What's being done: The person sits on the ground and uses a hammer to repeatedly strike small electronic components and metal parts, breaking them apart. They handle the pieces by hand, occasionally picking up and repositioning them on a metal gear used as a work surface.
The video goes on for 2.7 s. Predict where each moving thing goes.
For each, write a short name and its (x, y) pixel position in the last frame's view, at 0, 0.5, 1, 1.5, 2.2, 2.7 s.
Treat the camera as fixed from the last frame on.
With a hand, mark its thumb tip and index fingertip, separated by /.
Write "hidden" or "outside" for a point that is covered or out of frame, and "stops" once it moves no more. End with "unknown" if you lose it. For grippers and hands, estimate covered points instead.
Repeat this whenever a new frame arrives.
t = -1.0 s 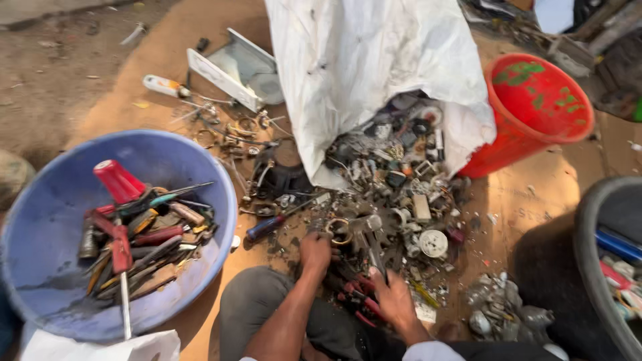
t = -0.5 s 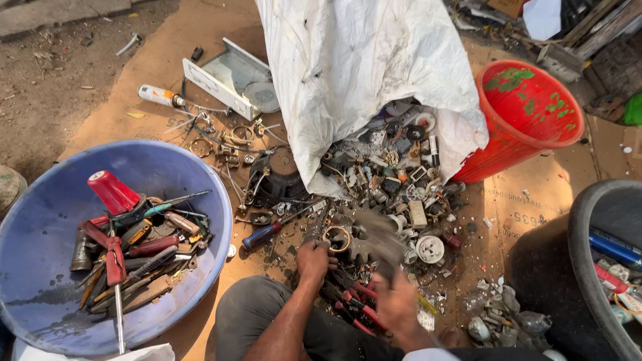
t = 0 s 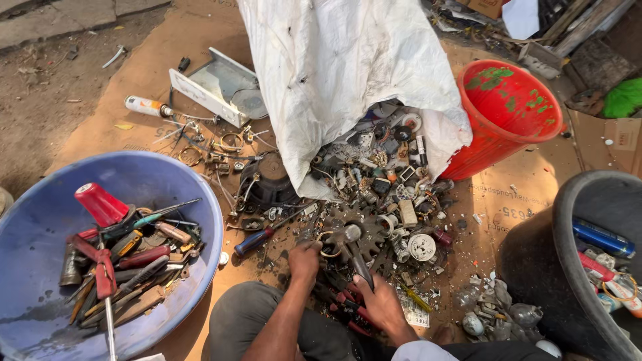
metal hammer: (354, 252) (515, 304) (377, 235) (364, 246) (362, 254) (396, 250)
right hand: (358, 276)/(362, 281) (429, 304)/(422, 279) (378, 274)/(377, 279) (369, 269)/(378, 275) (366, 275)/(375, 284) (379, 270)/(380, 269)

